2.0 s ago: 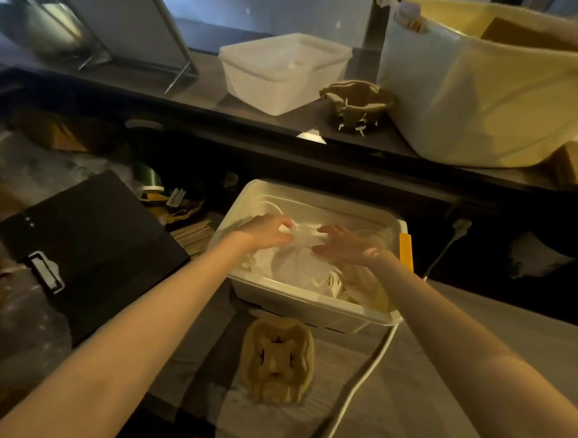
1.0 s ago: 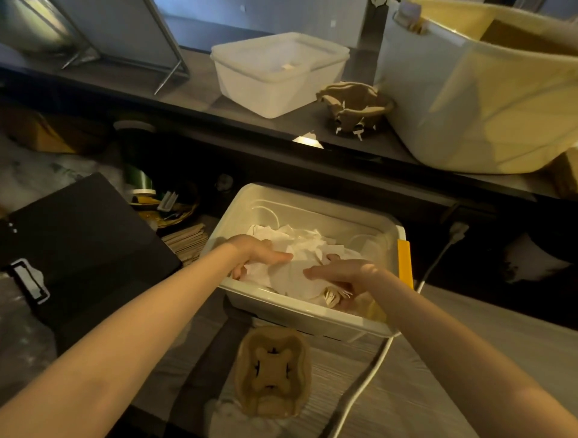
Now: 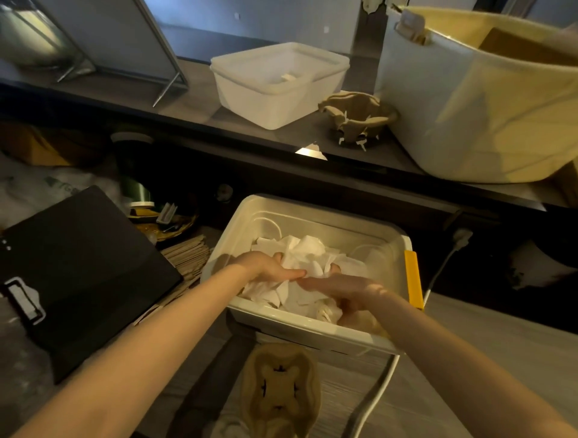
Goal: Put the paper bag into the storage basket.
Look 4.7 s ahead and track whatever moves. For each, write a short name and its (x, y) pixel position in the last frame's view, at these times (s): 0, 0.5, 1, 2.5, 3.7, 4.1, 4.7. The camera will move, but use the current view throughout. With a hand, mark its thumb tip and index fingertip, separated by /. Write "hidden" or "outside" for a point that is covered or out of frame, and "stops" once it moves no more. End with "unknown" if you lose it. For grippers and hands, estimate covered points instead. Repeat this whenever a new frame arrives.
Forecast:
bunch of white paper napkins: (298, 265) (295, 266) (298, 269) (560, 307) (487, 335) stops
white plastic bin with yellow latch: (313, 277) (313, 277) (313, 277) (313, 277) (313, 277) (332, 293) (317, 276)
left hand: (305, 271)/(277, 253) (303, 268)/(277, 254) (307, 265)/(288, 255) (574, 316)/(526, 260) (492, 283)/(489, 289) (325, 279)/(334, 294) (288, 292)/(272, 288)
right hand: (294, 281)/(322, 279) (283, 281)/(318, 267) (286, 275)/(293, 275) (550, 327)/(546, 290) (501, 292)/(490, 280) (415, 289)/(416, 281) (395, 287)/(388, 283)

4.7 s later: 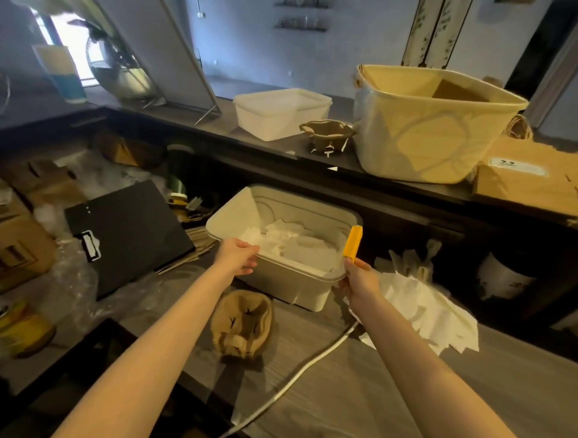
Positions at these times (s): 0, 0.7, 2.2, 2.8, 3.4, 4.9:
white plastic bin with yellow latch: (286, 246) (296, 221) (318, 229) stops
folded brown paper bags with white label: (524, 175) (524, 175) (516, 176) (526, 172) (530, 172) outside
left hand: (258, 247)/(250, 246) (274, 214)/(270, 216) (497, 156)/(498, 167) (523, 167)/(512, 165) (529, 162)/(518, 158) (560, 8)/outside
right hand: (345, 261)/(344, 261) (348, 228)/(353, 232) outside (573, 181)/outside (572, 181)/outside outside

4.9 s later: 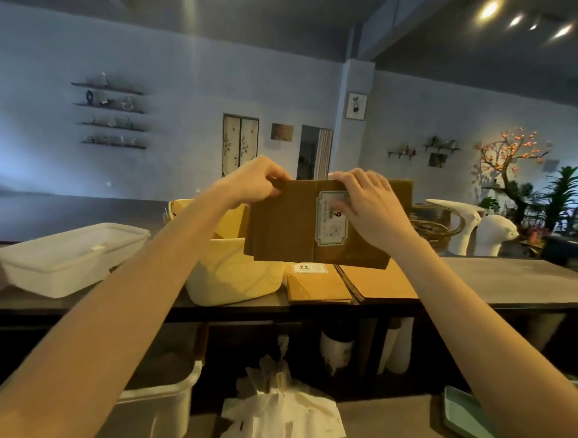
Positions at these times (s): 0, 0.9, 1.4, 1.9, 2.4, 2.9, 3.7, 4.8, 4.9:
folded brown paper bags with white label: (330, 223) (281, 190) (263, 156) (248, 203) (243, 212) (249, 227) (259, 227) stops
large flat brown paper bags: (191, 224) (191, 224) (191, 224) (191, 224) (191, 224) (191, 224) (191, 224) (213, 204) (198, 199)
left hand: (283, 186)/(296, 182) (227, 154)/(220, 143) (207, 174)/(207, 172) (204, 187)/(209, 190) (202, 190)/(208, 194) (200, 190)/(206, 195) (176, 181)/(185, 186) (178, 197)/(182, 200) (172, 195)/(178, 200)
right hand: (330, 198)/(330, 172) (291, 169)/(293, 156) (274, 140)/(280, 132) (259, 185)/(262, 187) (251, 191)/(251, 192) (259, 212)/(261, 209) (193, 210)/(208, 215) (216, 190)/(216, 166) (208, 186)/(206, 160)

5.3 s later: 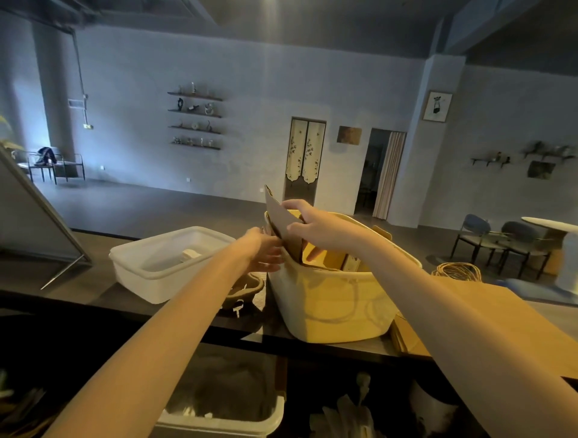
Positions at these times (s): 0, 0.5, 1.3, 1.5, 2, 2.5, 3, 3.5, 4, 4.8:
folded brown paper bags with white label: (409, 334) (409, 334) (409, 334) (431, 319) (435, 317) (482, 303) (506, 267) (434, 195) (361, 224) (362, 251)
left hand: (284, 241)/(280, 245) (252, 204)/(259, 209) (424, 298)/(421, 301) (421, 321)/(404, 312) (431, 317)/(410, 307) (457, 289)/(465, 266) (420, 198)/(448, 201) (379, 186)/(373, 191) (345, 204)/(358, 220) (359, 202)/(370, 220)
right hand: (285, 228)/(281, 201) (294, 241)/(288, 228) (453, 300)/(448, 306) (456, 326)/(456, 337) (454, 316)/(462, 317) (497, 296)/(502, 283) (520, 238)/(525, 216) (478, 183)/(468, 186) (377, 207)/(379, 201) (359, 232)/(367, 239)

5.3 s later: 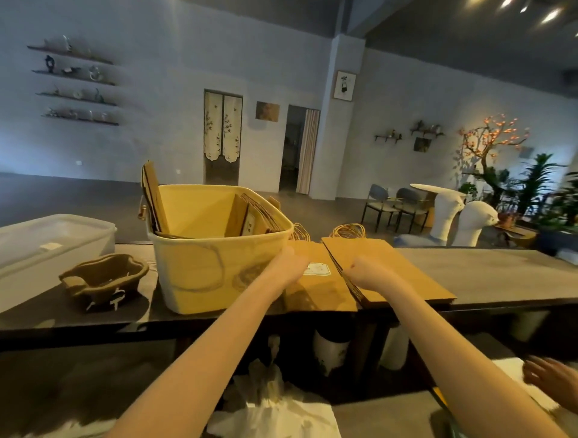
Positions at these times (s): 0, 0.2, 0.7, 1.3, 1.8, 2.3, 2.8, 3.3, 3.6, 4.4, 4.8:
folded brown paper bags with white label: (316, 276) (316, 275) (316, 268) (328, 262) (352, 225) (322, 193) (303, 187) (255, 186) (244, 207) (242, 220) (249, 217)
left hand: (307, 255)/(305, 259) (313, 276)/(305, 270) (312, 273)/(302, 269) (315, 266)/(296, 257) (335, 206)/(337, 190) (276, 144)/(299, 135) (248, 151)/(245, 117) (222, 169)/(236, 182) (220, 175)/(234, 188) (230, 175)/(240, 191) (303, 238)/(309, 250)
right hand: (347, 268)/(354, 281) (339, 285)/(348, 295) (339, 274)/(341, 289) (367, 265)/(367, 253) (387, 216)/(402, 202) (337, 166)/(343, 139) (337, 150)/(332, 153) (275, 169)/(276, 176) (254, 192)/(260, 194) (253, 201)/(263, 207) (330, 241)/(332, 254)

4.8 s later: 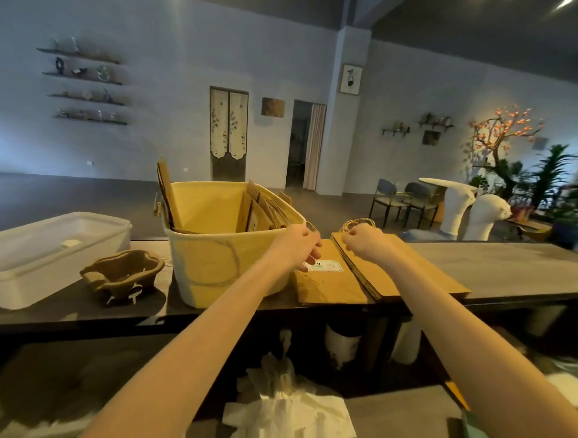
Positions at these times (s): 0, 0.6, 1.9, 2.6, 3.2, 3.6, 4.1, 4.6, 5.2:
folded brown paper bags with white label: (327, 274) (330, 272) (381, 206) (334, 194) (274, 164) (252, 207) (257, 218) stops
left hand: (318, 233)/(323, 245) (329, 272)/(319, 270) (361, 187)/(364, 175) (282, 124)/(280, 90) (232, 159)/(245, 169) (222, 172)/(238, 178) (224, 180)/(236, 185) stops
right hand: (343, 236)/(346, 249) (342, 274)/(350, 284) (403, 199)/(417, 160) (370, 145)/(365, 146) (300, 147)/(298, 157) (254, 190)/(258, 186) (251, 219)/(263, 200) (259, 201)/(262, 202) (259, 201)/(262, 202)

